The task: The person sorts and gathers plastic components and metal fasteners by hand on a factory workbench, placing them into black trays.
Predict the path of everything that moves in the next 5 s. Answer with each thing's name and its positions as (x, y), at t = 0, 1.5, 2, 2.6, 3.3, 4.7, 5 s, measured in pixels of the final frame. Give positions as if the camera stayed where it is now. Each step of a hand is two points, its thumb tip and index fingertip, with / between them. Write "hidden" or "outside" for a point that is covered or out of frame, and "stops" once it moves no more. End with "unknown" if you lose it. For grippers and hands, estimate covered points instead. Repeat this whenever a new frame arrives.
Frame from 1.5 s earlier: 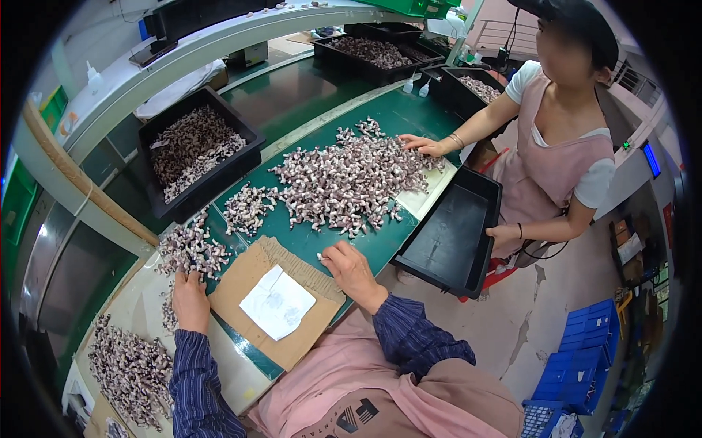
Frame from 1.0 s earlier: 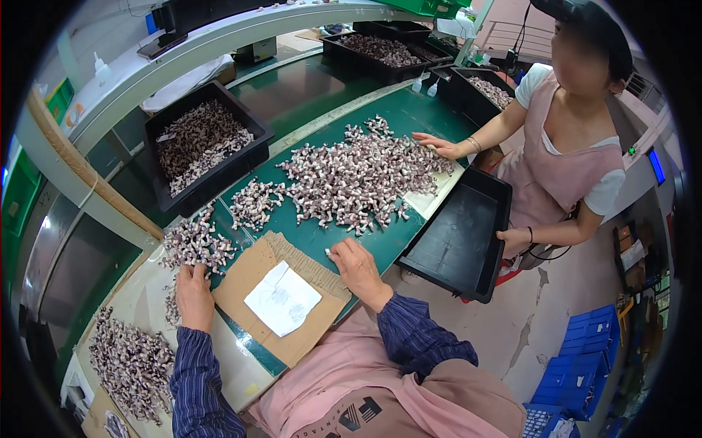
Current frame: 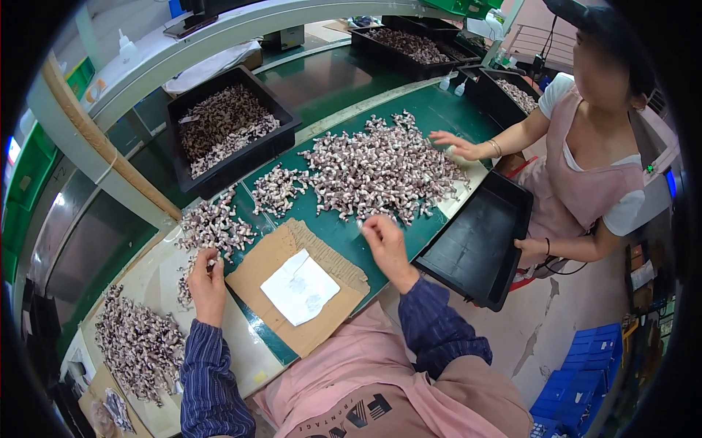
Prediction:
pile of purple-white plastic parts: (138, 345) (138, 345) (136, 357) (137, 349) (129, 350) (122, 359) (118, 343)
left hand: (217, 263)/(212, 252) (216, 277)/(205, 267) (186, 309)/(175, 299) (187, 304)/(177, 295) (160, 314)/(157, 311) (173, 345)/(153, 333) (164, 331)/(148, 326)

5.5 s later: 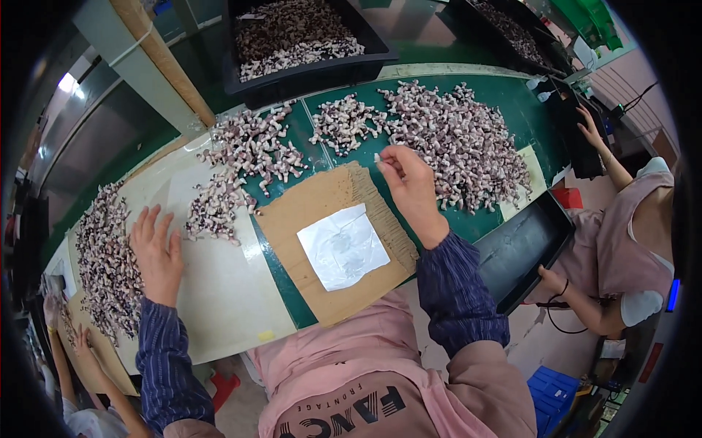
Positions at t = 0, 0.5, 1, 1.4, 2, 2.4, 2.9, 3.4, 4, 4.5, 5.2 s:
handful of purple-white plastic parts: hidden hidden hidden (449, 140) (471, 134) (473, 132) (504, 80) (156, 126) (193, 174) hidden hidden
left hand: (170, 233)/(166, 217) (216, 221)/(219, 208) (416, 135)/(386, 104) (439, 114)/(410, 95) (479, 117)/(456, 104) (492, 125)/(474, 105) (526, 93)/(509, 59) (161, 114)/(131, 108) (175, 168)/(168, 161) (172, 203)/(160, 185) (404, 87)/(383, 68)
right hand: (384, 165)/(387, 157) (378, 158)/(378, 150) (487, 191)/(507, 185) (467, 157)/(493, 154) (498, 140)/(495, 130) (496, 132)/(492, 121) (536, 97)/(523, 78) (176, 96)/(181, 72) (182, 148)/(194, 132) (221, 189)/(217, 148) (488, 122)/(491, 112)

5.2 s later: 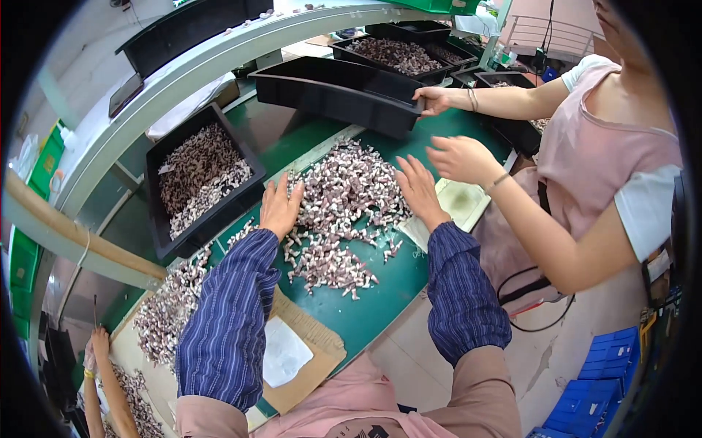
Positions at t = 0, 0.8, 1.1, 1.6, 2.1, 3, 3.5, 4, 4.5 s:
handful of purple-white plastic parts: (349, 184) (345, 186) (344, 187) (352, 175) (342, 144) (121, 327) (146, 326) (155, 330) (151, 338)
left hand: (300, 188)/(283, 175) (315, 182)/(298, 173) (310, 168)/(298, 169) (319, 144)/(325, 146) (314, 125)/(308, 128) (106, 343)/(107, 327) (141, 325)/(129, 322) (136, 318)/(127, 310) (123, 337)/(126, 318)
right hand: (398, 174)/(400, 159) (352, 139)/(352, 151) (346, 139)/(353, 156) (353, 128)/(336, 146) (325, 107)/(319, 117) (97, 318)/(106, 317) (134, 314)/(142, 304) (147, 338)/(143, 307) (150, 340)/(143, 307)

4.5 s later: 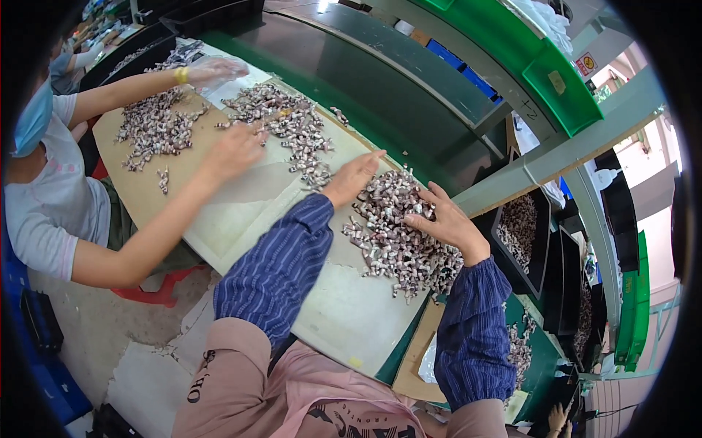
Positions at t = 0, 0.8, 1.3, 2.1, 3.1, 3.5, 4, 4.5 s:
handful of purple-white plastic parts: hidden (496, 357) (496, 357) (498, 356) (521, 347) (543, 353) (557, 293) (398, 198)
left hand: (378, 161)/(382, 152) (443, 234)/(460, 206) (458, 363)/(505, 345) (486, 361)/(519, 329) (533, 346)/(531, 332) (549, 355)/(553, 336) (559, 302)/(564, 265) (398, 202)/(389, 173)
right hand: (406, 220)/(420, 192) (434, 292)/(465, 256) (453, 392)/(497, 386) (509, 370)/(514, 372) (528, 355)/(529, 348) (549, 364)/(551, 354) (568, 312)/(570, 288) (412, 202)/(421, 188)

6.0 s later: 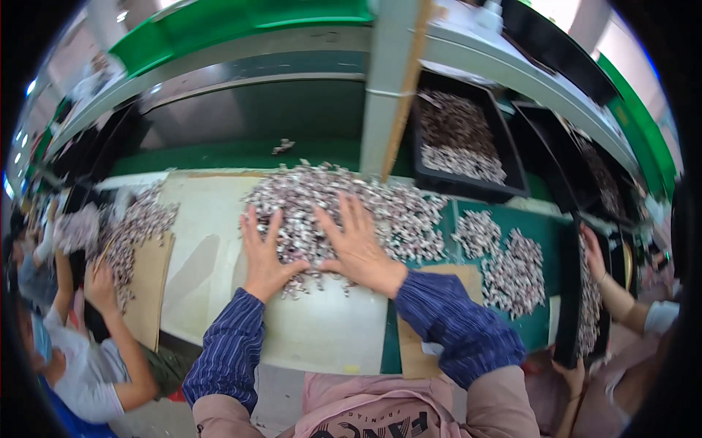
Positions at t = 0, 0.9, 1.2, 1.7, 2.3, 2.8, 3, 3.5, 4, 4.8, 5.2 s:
handful of purple-white plastic parts: (513, 276) (520, 272) (520, 277) (526, 280) (530, 282) (529, 273) (533, 263) (539, 258) (570, 256) (285, 201) hidden
left hand: (311, 264)/(278, 212) (484, 300)/(485, 275) (497, 310)/(502, 274) (493, 318)/(506, 269) (498, 311)/(522, 260) (508, 297)/(522, 254) (519, 270)/(521, 247) (532, 250)/(530, 242) (573, 263)/(576, 243) (281, 189)/(281, 185) (267, 204)/(262, 184)
right hand: (322, 266)/(318, 210) (518, 265)/(524, 246) (498, 259)/(491, 252) (518, 238)/(514, 226) (541, 253)/(536, 239) (510, 296)/(538, 280) (524, 274)/(538, 265) (539, 259)/(538, 248) (571, 262)/(569, 245) (285, 192)/(285, 178) (330, 231)/(340, 186)

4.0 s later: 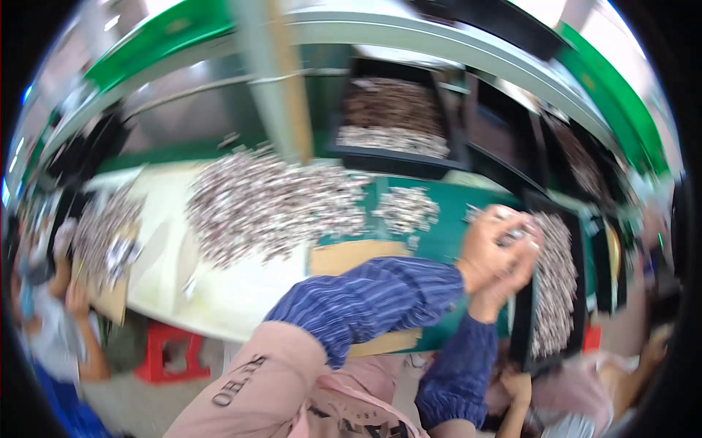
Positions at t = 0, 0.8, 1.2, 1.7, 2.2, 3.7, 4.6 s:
handful of purple-white plastic parts: (516, 234) (212, 186) hidden hidden hidden hidden hidden
handful of purple-white plastic parts: hidden (481, 235) (481, 235) (477, 223) (463, 272) (496, 248) (236, 199)
left hand: (519, 242)/(523, 218) (217, 177)/(220, 174) (208, 190)/(204, 174) (228, 189)/(221, 163) (451, 241)/(466, 211) (490, 231)/(491, 224) (242, 178)/(248, 168)
right hand: (521, 242)/(521, 223) (215, 178)/(216, 167) (246, 210)/(250, 169) (461, 217)/(476, 205) (478, 260)/(491, 240) (498, 244)/(496, 233) (238, 177)/(237, 163)

